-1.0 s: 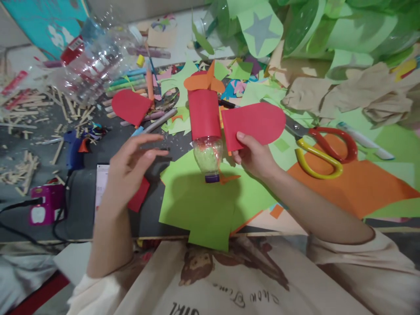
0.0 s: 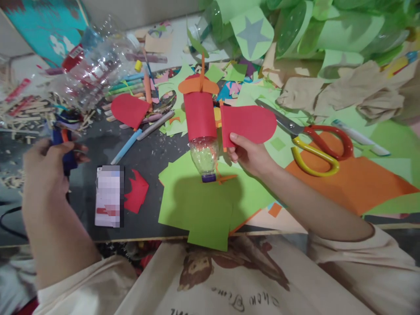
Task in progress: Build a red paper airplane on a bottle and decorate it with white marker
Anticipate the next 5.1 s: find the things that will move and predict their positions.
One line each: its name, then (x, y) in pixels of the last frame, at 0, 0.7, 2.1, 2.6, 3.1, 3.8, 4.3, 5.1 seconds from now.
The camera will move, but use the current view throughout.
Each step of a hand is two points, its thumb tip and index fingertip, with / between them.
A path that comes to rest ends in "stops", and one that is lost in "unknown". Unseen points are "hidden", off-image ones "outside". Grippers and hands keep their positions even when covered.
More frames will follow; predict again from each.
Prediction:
blue hot glue gun: (63, 142) (166, 134) (172, 138) (170, 137) (168, 137) (165, 136) (162, 134) (158, 132)
red paper wing: (247, 125) (250, 122) (244, 123) (243, 123) (242, 123) (240, 126) (239, 128) (238, 130)
left hand: (73, 143)/(69, 146) (183, 148)/(162, 135) (178, 153)/(167, 142) (175, 153)/(166, 141) (174, 153)/(165, 139) (172, 152)/(162, 136) (171, 150)/(161, 135) (168, 149)/(158, 135)
right hand: (228, 132)/(232, 150) (230, 128)/(232, 150) (227, 135)/(229, 147) (224, 137)/(228, 149) (226, 138)/(225, 151) (224, 141)/(225, 155) (223, 143)/(224, 157) (220, 148)/(224, 156)

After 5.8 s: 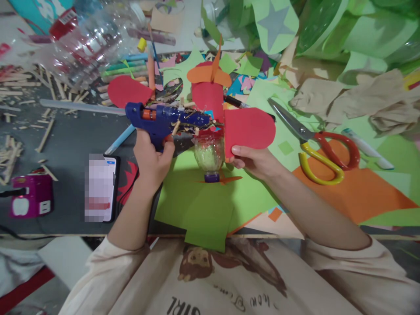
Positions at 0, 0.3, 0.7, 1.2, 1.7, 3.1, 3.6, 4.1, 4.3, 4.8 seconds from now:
blue hot glue gun: (157, 121) (156, 120) (154, 119) (152, 118) (150, 118) (146, 113) (28, 127) (50, 138) (63, 144) (63, 144)
bottle airplane body wrapped in red paper: (208, 128) (208, 128) (208, 128) (208, 128) (208, 128) (208, 128) (208, 128) (208, 128) (208, 128) (214, 141)
red paper wing: (249, 129) (248, 130) (248, 131) (247, 132) (246, 132) (245, 134) (245, 130) (249, 125) (254, 123) (251, 130)
left hand: (167, 141)/(151, 120) (165, 140)/(147, 120) (166, 140)/(146, 119) (165, 138)/(146, 119) (163, 135)/(144, 119) (167, 130)/(146, 118) (67, 143)/(35, 131) unknown
right hand: (228, 148)/(232, 157) (228, 150)/(232, 157) (228, 152)/(230, 155) (229, 153)/(230, 157) (229, 154)/(229, 158) (228, 157)/(235, 165) (234, 142)/(237, 157) (241, 134)/(239, 145) (241, 131)/(238, 141) (236, 143)/(237, 154)

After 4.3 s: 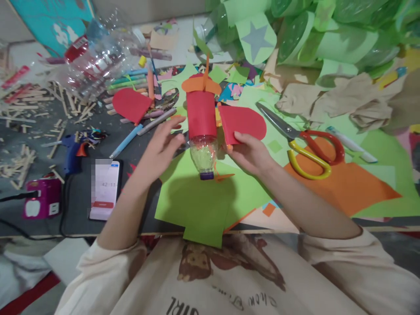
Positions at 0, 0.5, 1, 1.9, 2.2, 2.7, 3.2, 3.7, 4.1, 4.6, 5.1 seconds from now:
bottle airplane body wrapped in red paper: (202, 126) (206, 142) (201, 149) (205, 145) stops
red paper wing: (241, 124) (239, 131) (254, 123) (248, 129) (249, 130) (248, 130) (248, 130) (248, 129) (249, 129) (246, 132) (245, 132)
left hand: (184, 137)/(185, 120) (198, 151)/(195, 133) (190, 153)/(198, 133) (203, 160)/(206, 131) (203, 161)/(205, 130) stops
right hand: (230, 132)/(230, 141) (226, 143)/(228, 153) (235, 138)/(236, 147) (225, 142)/(228, 155) (225, 142)/(229, 157) (224, 143)/(229, 156) (224, 143)/(229, 157) (220, 154)/(229, 161) (224, 151)/(221, 148) (223, 154)/(219, 149) (222, 154)/(218, 150)

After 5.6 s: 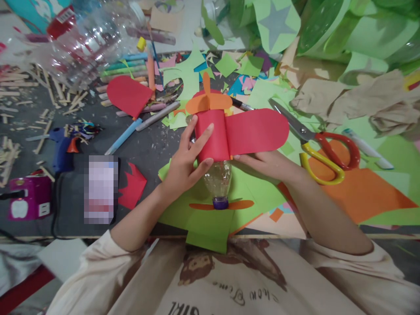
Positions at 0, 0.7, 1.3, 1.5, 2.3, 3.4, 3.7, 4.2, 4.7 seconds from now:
bottle airplane body wrapped in red paper: (213, 145) (214, 146) (215, 148) (215, 147) (216, 147) (217, 147) (217, 147) (217, 134) (213, 134)
red paper wing: (257, 131) (256, 132) (259, 137) (260, 137) (260, 137) (263, 136) (263, 136) (262, 124) (261, 121)
left hand: (212, 164)/(212, 127) (212, 165)/(212, 126) (213, 167)/(216, 129) (214, 167)/(216, 129) (215, 167)/(217, 128) (216, 166)/(219, 128) (216, 167)/(219, 128) (210, 156)/(212, 122) (156, 125)/(159, 109)
right hand: (230, 155)/(223, 149) (231, 156)/(224, 144) (232, 161)/(224, 133) (232, 162)/(224, 133) (232, 162)/(227, 133) (233, 164)/(230, 139) (233, 164)/(229, 139) (231, 148)/(226, 134) (273, 118)/(273, 106)

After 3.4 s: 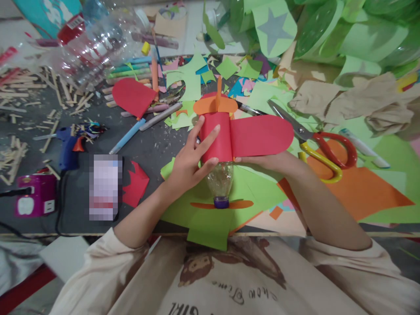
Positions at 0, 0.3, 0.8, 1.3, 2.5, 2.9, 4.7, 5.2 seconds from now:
blue hot glue gun: (70, 144) (70, 144) (70, 144) (70, 144) (70, 144) (70, 144) hidden (124, 85)
bottle airplane body wrapped in red paper: (218, 146) (218, 146) (218, 133) (213, 133) (215, 129) (217, 135) (216, 140) (216, 140)
red paper wing: (262, 136) (262, 135) (261, 124) (260, 121) (238, 117) stops
red paper wing: (134, 97) (134, 97) (134, 97) (134, 95) (257, 138) (269, 131) (289, 121) (285, 123)
left hand: (217, 164)/(220, 128) (217, 164)/(220, 128) (211, 154)/(214, 122) (159, 125)/(162, 109) (213, 175)/(234, 171) (220, 126)/(237, 117) unknown
right hand: (233, 162)/(230, 138) (233, 162)/(230, 139) (231, 147)/(227, 134) (271, 118)/(272, 107) unknown

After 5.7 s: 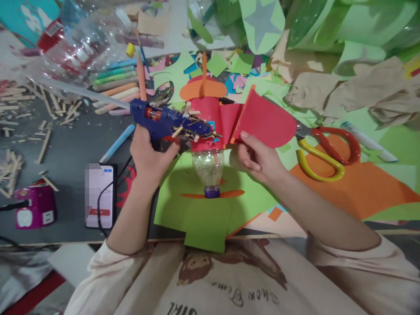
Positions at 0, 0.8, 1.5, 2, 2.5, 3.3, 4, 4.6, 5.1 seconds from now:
blue hot glue gun: (164, 123) (171, 129) (169, 128) (166, 127) (163, 124) (158, 122) (152, 120) (147, 118) (142, 116)
red paper wing: (266, 122) (262, 123) (259, 124) (257, 125) (255, 128) (252, 130) (249, 132) (246, 133) (246, 134)
left hand: (174, 135)/(158, 116) (174, 143)/(167, 124) (173, 144)/(165, 128) (171, 144)/(159, 126) (170, 142)/(158, 125) (168, 139)/(155, 120) (165, 134)/(150, 121) (161, 132)/(146, 115) (161, 129)/(143, 111)
right hand: (239, 129)/(246, 165) (235, 133)/(252, 168) (233, 135)/(252, 169) (230, 138)/(251, 172) (227, 140)/(251, 174) (224, 144)/(250, 174) (223, 149)/(249, 176) (222, 152)/(248, 178) (221, 154)/(247, 180)

